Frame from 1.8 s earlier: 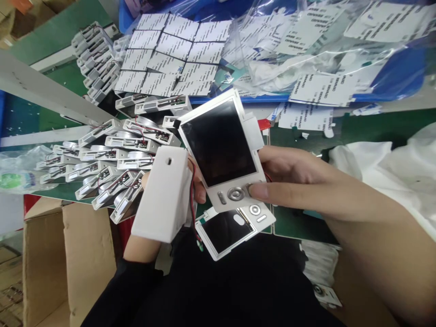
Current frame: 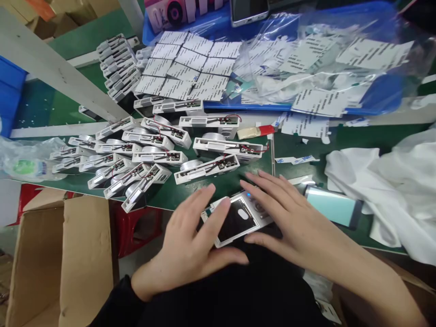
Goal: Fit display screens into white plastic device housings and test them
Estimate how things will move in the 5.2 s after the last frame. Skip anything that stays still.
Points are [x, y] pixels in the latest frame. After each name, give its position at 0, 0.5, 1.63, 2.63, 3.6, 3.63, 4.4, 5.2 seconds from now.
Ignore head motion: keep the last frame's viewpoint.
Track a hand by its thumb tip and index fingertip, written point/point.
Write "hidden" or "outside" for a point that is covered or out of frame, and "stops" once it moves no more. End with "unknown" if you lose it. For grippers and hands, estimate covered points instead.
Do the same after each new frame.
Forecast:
small white oval paper piece: [243, 213] [238, 215] [314, 183] hidden hidden hidden hidden hidden
black tape-wrapped blade tool: hidden hidden hidden hidden [295, 158] [296, 160] [315, 179] [332, 209]
left hand: [244, 244]/[226, 197] [228, 231]/[228, 213] [220, 228]/[227, 215] [221, 226]/[231, 214] [220, 228]/[229, 213] [220, 228]/[229, 213] [222, 229]/[230, 213] [232, 232]/[229, 213]
right hand: [242, 228]/[238, 184] [249, 212]/[243, 209] [319, 185]/[319, 184] [325, 174]/[324, 164] [310, 160]/[308, 153] [315, 161]/[314, 154] [317, 177]/[309, 171] unknown

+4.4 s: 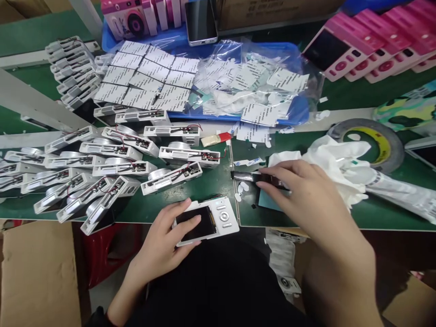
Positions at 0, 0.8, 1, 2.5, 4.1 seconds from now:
black tape-wrapped blade tool: [262, 179] [269, 205] [272, 217] [242, 260] [244, 251]
left hand: [193, 234]/[199, 218] [201, 237]/[198, 218] [200, 235]/[198, 218] [191, 233]/[196, 220] [188, 230]/[195, 227]

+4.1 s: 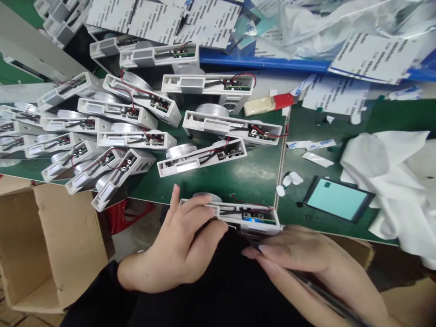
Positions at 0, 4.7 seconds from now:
white camera housing with screen and blue light: [232, 218] [217, 209]
left hand: [212, 224]/[223, 225] [215, 231]/[188, 210]

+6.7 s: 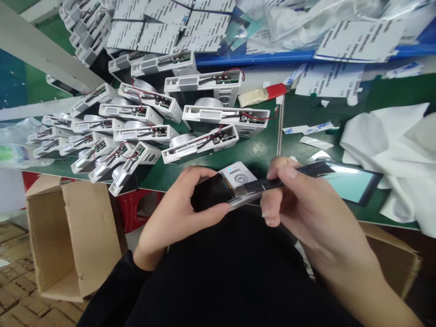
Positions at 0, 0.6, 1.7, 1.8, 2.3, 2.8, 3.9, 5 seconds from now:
white camera housing with screen and blue light: [223, 189] [225, 187] [226, 193] [226, 193] [226, 196] [225, 198] [229, 193] [227, 212]
black tape-wrapped blade tool: [281, 182] [286, 176] [315, 203] [314, 203] [307, 205] [287, 218] [270, 222] [273, 276]
left hand: [228, 205]/[217, 176] [230, 196]/[220, 177] [227, 199]/[217, 175] [227, 199]/[217, 175] [229, 204]/[216, 180] [233, 210]/[215, 176] [221, 217]/[212, 178] [220, 238]/[219, 186]
right hand: [274, 162]/[271, 182] [283, 155]/[272, 179] [284, 192]/[278, 211] [283, 193]/[277, 213] [281, 196]/[278, 223] [261, 211]/[258, 223] [242, 222]/[249, 223] [230, 235]/[226, 233]

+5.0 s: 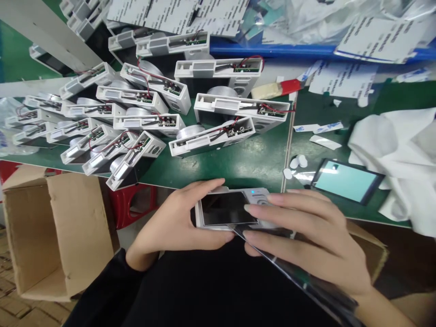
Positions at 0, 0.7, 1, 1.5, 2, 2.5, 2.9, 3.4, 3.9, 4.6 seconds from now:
white camera housing with screen and blue light: [237, 209] [234, 207] [234, 206] [235, 206] [235, 205] [235, 204] [235, 202] stops
black tape-wrapped blade tool: [296, 277] [306, 250] [310, 243] [313, 241] [307, 250] [308, 244] [309, 238] [310, 234] [309, 230] [310, 230]
left hand: [230, 237]/[228, 182] [234, 224]/[231, 187] [233, 222]/[226, 187] [233, 222]/[232, 191] [236, 225]/[231, 180] [238, 221]/[230, 179] [236, 217]/[234, 172] [235, 219]/[233, 171] [237, 216]/[227, 169] [236, 216]/[229, 172]
right hand: [243, 233]/[243, 231] [246, 227]/[236, 219] [244, 220]/[238, 216] [248, 213]/[239, 215] [250, 215]/[239, 219] [251, 220]/[240, 217] [250, 213]/[241, 213] [242, 212]/[240, 212] [250, 208]/[240, 210] [252, 211]/[239, 209]

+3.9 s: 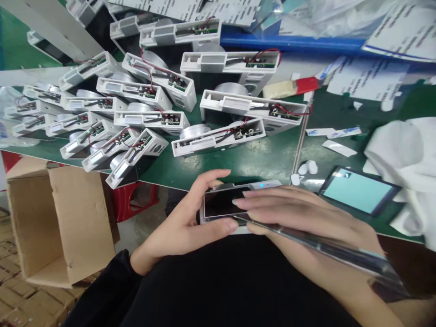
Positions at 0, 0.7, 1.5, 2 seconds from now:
black tape-wrapped blade tool: [319, 247] [320, 247] [301, 269] [300, 277]
left hand: [240, 224]/[232, 173] [238, 224]/[233, 176] [240, 233]/[231, 173] [244, 242]/[232, 176]
right hand: [255, 216]/[244, 218] [256, 219]/[243, 217] [252, 220]/[243, 226] [268, 239]/[252, 246]

